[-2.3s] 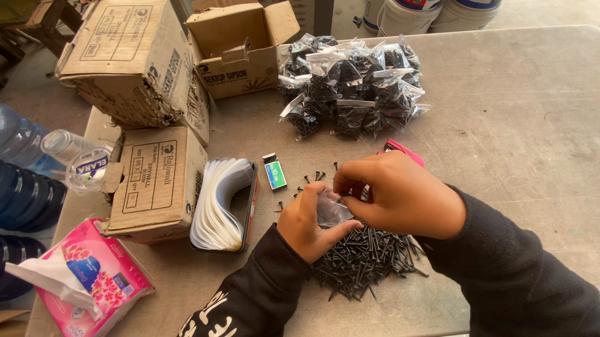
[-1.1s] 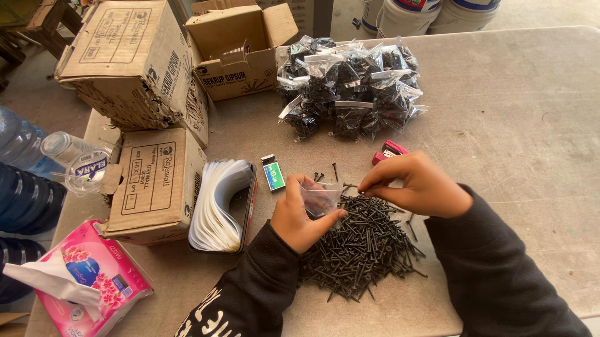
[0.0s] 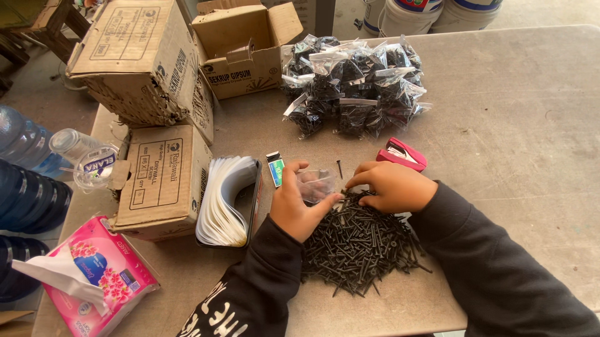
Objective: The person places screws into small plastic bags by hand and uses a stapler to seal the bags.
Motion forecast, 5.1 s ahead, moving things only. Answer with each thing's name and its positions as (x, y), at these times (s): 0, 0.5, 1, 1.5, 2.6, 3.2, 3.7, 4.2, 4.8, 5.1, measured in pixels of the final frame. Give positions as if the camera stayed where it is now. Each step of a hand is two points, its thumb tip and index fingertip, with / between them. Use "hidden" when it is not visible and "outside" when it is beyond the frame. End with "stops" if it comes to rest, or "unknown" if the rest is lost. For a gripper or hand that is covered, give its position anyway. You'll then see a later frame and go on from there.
small clear plastic bag: (318, 186) (326, 191) (332, 194) (327, 191) (326, 191) (328, 193) (337, 198) (329, 202) (351, 190) (356, 198)
left hand: (341, 198)/(309, 167) (340, 203)/(317, 166) (346, 206)/(324, 167) (341, 204)/(317, 165) (343, 203)/(317, 163) (344, 205)/(320, 166) (349, 211)/(328, 168) (350, 213)/(329, 167) (358, 231)/(322, 158) (358, 220)/(348, 180)
right hand: (361, 202)/(352, 189) (368, 181)/(365, 180) (345, 180)/(340, 177) (383, 199)/(379, 199) (381, 187)/(366, 183) (383, 211)/(376, 207) (359, 187)/(354, 183) (345, 202)/(346, 201) (366, 200)/(363, 171) (363, 191)/(369, 184)

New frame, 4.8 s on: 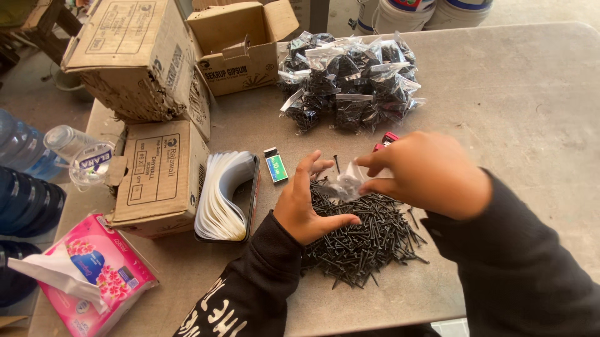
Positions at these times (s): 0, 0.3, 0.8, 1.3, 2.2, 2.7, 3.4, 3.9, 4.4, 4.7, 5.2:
small clear plastic bag: (348, 183) (352, 191) (345, 196) (333, 184) (337, 184) (340, 187) (318, 172) (322, 176) (324, 178) (324, 177) (335, 183)
left hand: (355, 224)/(318, 153) (355, 214)/(344, 174) (358, 213)/(351, 189) (344, 204)/(334, 176) (347, 204)/(337, 180) (350, 205)/(340, 180) (337, 187)/(323, 166) (339, 191)/(325, 171) (340, 192)/(327, 172) (339, 193)/(327, 173) (345, 199)/(334, 175)
right hand: (362, 193)/(358, 165) (359, 183)/(365, 177) (364, 194)/(352, 189) (365, 207)/(365, 206) (386, 209)/(382, 205) (358, 176)/(359, 170) (364, 198)/(362, 197) (364, 214)/(368, 210) (361, 216)/(363, 207) (365, 208)/(362, 204) (359, 170)/(355, 161)

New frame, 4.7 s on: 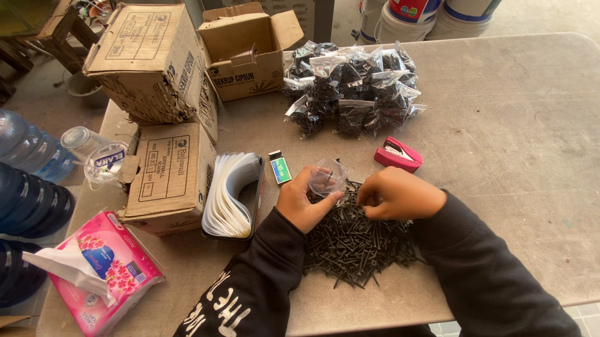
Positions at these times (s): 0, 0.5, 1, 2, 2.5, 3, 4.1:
small clear plastic bag: (326, 179) (337, 184) (335, 182) (335, 186) (333, 185) (333, 190) (321, 177)
right hand: (365, 209)/(363, 205) (359, 171)/(356, 162) (371, 176)/(366, 174) (361, 207)/(363, 199) (376, 190)/(373, 187) (344, 185)/(345, 184) (351, 187)/(353, 184)

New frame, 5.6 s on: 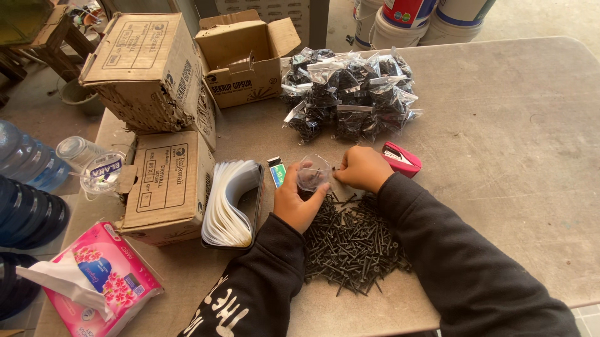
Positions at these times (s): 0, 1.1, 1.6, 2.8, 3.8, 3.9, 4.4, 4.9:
small clear plastic bag: (312, 175) (337, 193) (341, 191) (344, 190) (341, 198) (347, 197) (345, 192) (335, 186)
left hand: (328, 185)/(313, 163) (349, 204)/(336, 177) (359, 219)/(338, 170) (344, 200)/(340, 174) (352, 208)/(349, 192) (356, 212)/(353, 197) (351, 201)/(347, 184) (348, 199)/(334, 173)
right hand: (338, 175)/(343, 177) (351, 190)/(339, 189) (349, 182)/(350, 184) (357, 192)/(352, 186) (352, 197)/(354, 193) (359, 203)/(351, 194) (363, 183)/(352, 179) (369, 236)/(369, 230)

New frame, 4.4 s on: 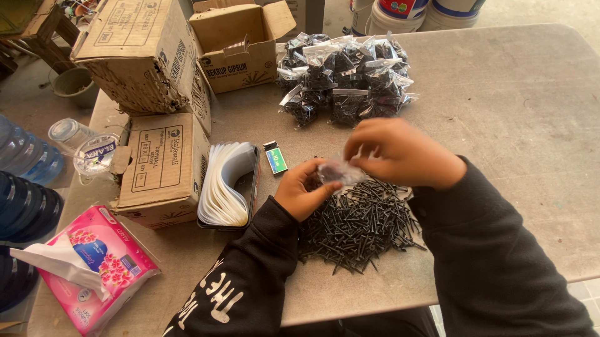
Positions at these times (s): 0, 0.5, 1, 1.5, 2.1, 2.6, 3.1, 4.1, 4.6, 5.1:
small clear plastic bag: (338, 174) (329, 170) (331, 172) (322, 180) (322, 163) (321, 163) (318, 159) (321, 175) (312, 161) (318, 164)
left hand: (345, 183)/(340, 167) (342, 182)/(328, 157) (344, 187)/(332, 160) (343, 189)/(335, 169) (336, 179)/(326, 155) (336, 178)/(325, 156) (333, 174)/(320, 152) (339, 184)/(330, 163) (326, 168)/(315, 155) (332, 173)/(320, 159)
right hand: (356, 163)/(345, 161) (363, 218)/(362, 212) (369, 191)/(361, 195) (328, 173)/(328, 173) (360, 211)/(358, 205) (350, 201)/(348, 199) (335, 216)/(335, 207) (330, 178)/(327, 170) (337, 216)/(335, 198) (350, 207)/(344, 200)

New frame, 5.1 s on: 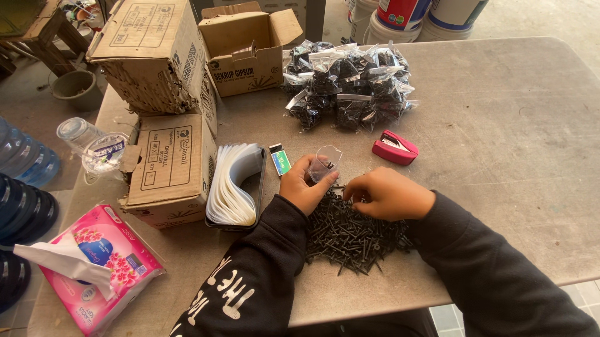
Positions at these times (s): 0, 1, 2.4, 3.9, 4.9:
right hand: (355, 206)/(349, 200) (348, 208)/(347, 204) (346, 212)/(349, 203) (340, 164)/(338, 156) (356, 201)/(356, 198)

